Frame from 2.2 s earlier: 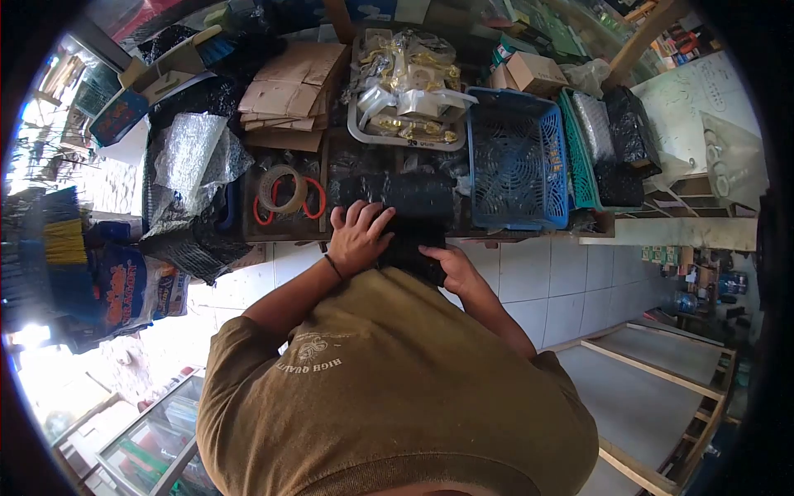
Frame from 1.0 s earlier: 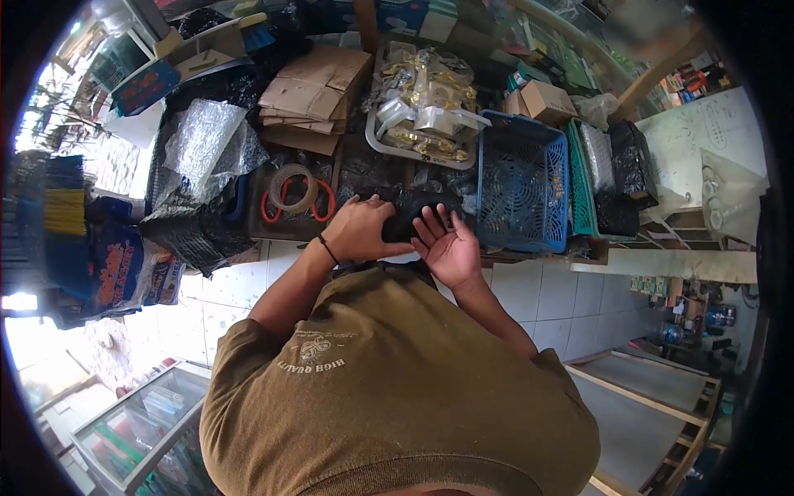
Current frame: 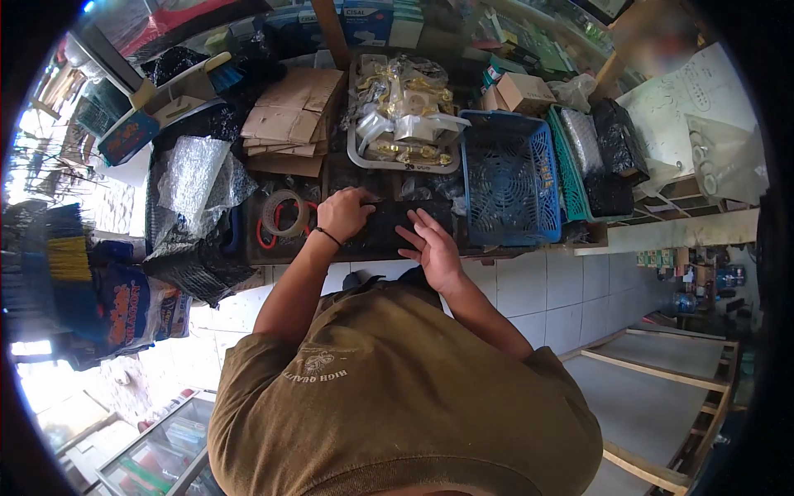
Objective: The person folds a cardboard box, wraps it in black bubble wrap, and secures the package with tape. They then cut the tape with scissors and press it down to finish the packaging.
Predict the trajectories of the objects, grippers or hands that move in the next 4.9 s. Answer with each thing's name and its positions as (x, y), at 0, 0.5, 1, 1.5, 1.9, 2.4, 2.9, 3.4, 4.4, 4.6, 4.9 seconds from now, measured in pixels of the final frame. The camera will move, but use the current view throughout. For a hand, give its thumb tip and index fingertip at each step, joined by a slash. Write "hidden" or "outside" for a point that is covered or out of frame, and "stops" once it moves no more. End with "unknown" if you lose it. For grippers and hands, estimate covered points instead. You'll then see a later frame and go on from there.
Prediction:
black bubble wrap package: (390, 226) (394, 229) (391, 210) (391, 215) (403, 208) (398, 221) (391, 221) (391, 220) (421, 209) stops
roll of clear tape: (285, 213) (285, 213) (285, 213) (285, 213) (285, 213) (285, 213) (285, 213) (285, 213) (289, 224) (276, 226) (301, 232)
left hand: (372, 208)/(365, 201) (368, 210)/(360, 204) (365, 220)/(360, 213) (367, 235)/(361, 228) (369, 234)/(373, 205) (366, 226)/(368, 201) (358, 202)/(358, 197) (297, 237)/(296, 233) (293, 257)/(290, 247) (289, 264)/(281, 253) (271, 235)/(256, 222)
right hand: (422, 223)/(419, 211) (417, 224)/(430, 202) (426, 218)/(435, 194) (429, 226)/(436, 205) (428, 227)/(439, 209) (426, 215)/(440, 201) (419, 194)/(430, 182) (425, 177)/(429, 166) (301, 204)/(303, 214) (277, 207)/(280, 218) (298, 225)/(309, 231)

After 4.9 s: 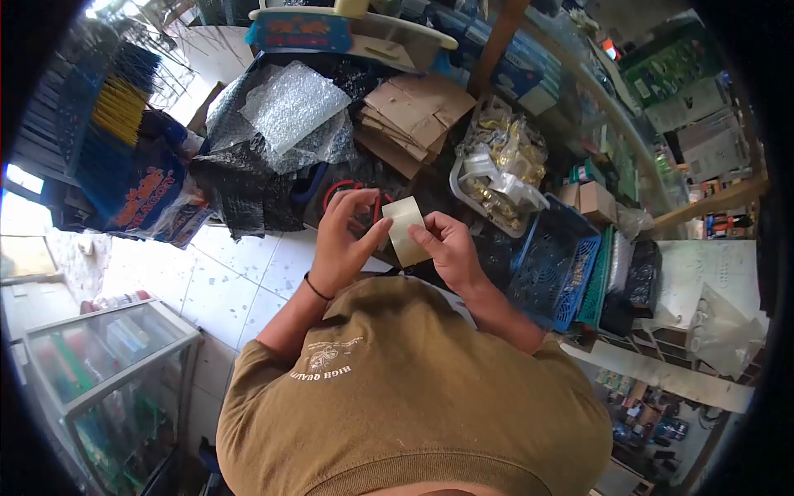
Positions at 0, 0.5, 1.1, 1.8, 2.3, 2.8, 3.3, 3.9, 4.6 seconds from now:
roll of clear tape: (406, 232) (419, 254) (331, 263) (282, 264) (294, 263) (392, 290) (481, 329) (507, 341) (512, 344)
red-handled scissors: (351, 196) (351, 196) (351, 196) (360, 201) (357, 227) (440, 245) (546, 321) (555, 343) (559, 339)
left hand: (388, 222)/(377, 201) (406, 238)/(407, 235) (314, 223)/(314, 224) (271, 221)/(273, 226) (281, 215)/(283, 217) (397, 228)/(396, 230) (496, 284)/(494, 282) (524, 303)/(523, 299) (538, 304)/(532, 301)
right hand: (414, 226)/(415, 236) (415, 256)/(426, 263) (354, 202)/(364, 223) (364, 197)/(399, 200) (350, 222)/(378, 214) (435, 254)/(433, 233) (535, 334)/(536, 297) (550, 367)/(550, 328) (554, 362)/(554, 322)

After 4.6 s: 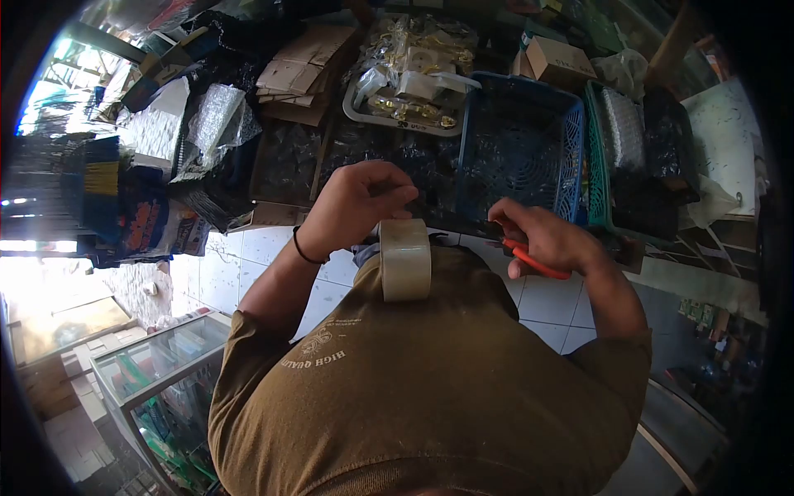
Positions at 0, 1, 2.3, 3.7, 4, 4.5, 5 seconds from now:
roll of clear tape: (406, 260) (409, 265) (416, 270) (232, 236) (217, 230) (224, 222) (233, 203)
red-handled scissors: (509, 247) (497, 237) (506, 229) (286, 190) (291, 175) (297, 171) (297, 171)
cut strip of clear tape: hidden hidden hidden (207, 201) (199, 182) (215, 168) (223, 161)
left hand: (411, 194)/(408, 193) (418, 200)/(422, 194) (427, 182)/(429, 188) (195, 192)/(205, 185) (190, 178)/(201, 172) (204, 161)/(218, 157) (212, 156)/(225, 150)
right hand: (502, 284)/(497, 221) (488, 276)/(482, 199) (491, 259)/(485, 182) (277, 197)/(291, 179) (286, 177)/(299, 157) (251, 188)/(260, 194) (218, 229)/(235, 215)

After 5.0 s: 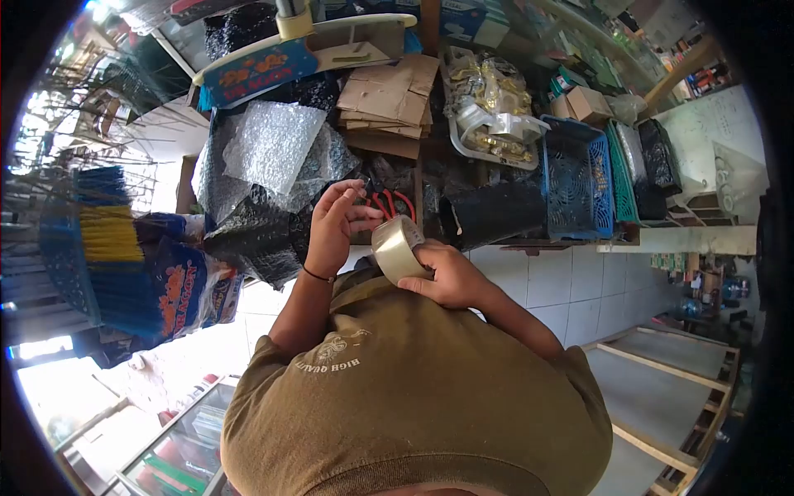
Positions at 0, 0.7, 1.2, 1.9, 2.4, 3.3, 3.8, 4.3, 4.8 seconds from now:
black bubble wrap package: (493, 213) (493, 213) (493, 213) (466, 223) (466, 232) (457, 236) stops
roll of clear tape: (401, 250) (390, 210) stops
cut strip of clear tape: (363, 198) (323, 227) (389, 230) (534, 210) (534, 198) (506, 194) stops
left hand: (346, 192)/(360, 184) (312, 229)/(320, 219) (378, 234)/(387, 223) (473, 206)/(470, 187) (506, 211)/(498, 197) (502, 202)/(497, 196) stops
right hand: (403, 285)/(405, 264) (396, 236)/(393, 229) (398, 223)/(397, 224) (537, 210)/(538, 207) (538, 194)/(538, 192) (511, 195)/(512, 189) (508, 199)/(514, 188) (507, 193)/(517, 167) (516, 198)/(518, 189)

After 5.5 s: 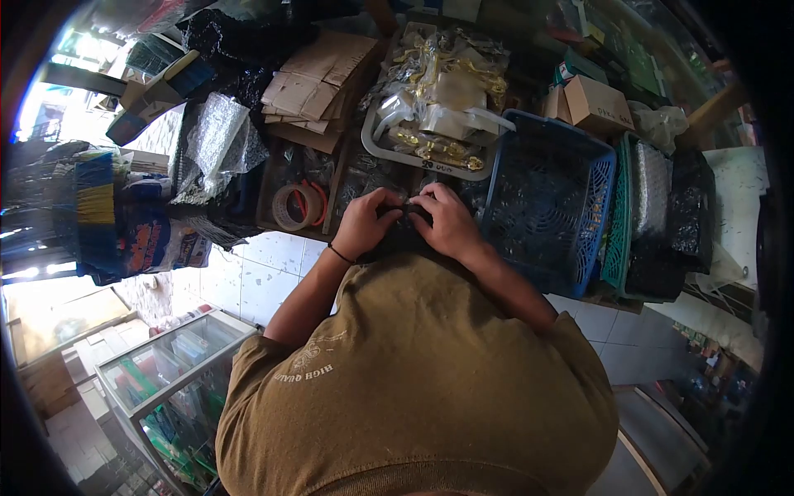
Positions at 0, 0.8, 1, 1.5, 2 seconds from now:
black bubble wrap package: (403, 236) (409, 245) (415, 247) (399, 237) (416, 304)
left hand: (398, 215)/(396, 202) (401, 218)/(400, 208) (404, 239)/(402, 213) (362, 268)/(360, 209) (368, 335)/(368, 270)
right hand: (415, 217)/(415, 200) (411, 219)/(421, 204) (416, 218)/(428, 204) (449, 247)/(471, 238) (414, 316)/(469, 297)

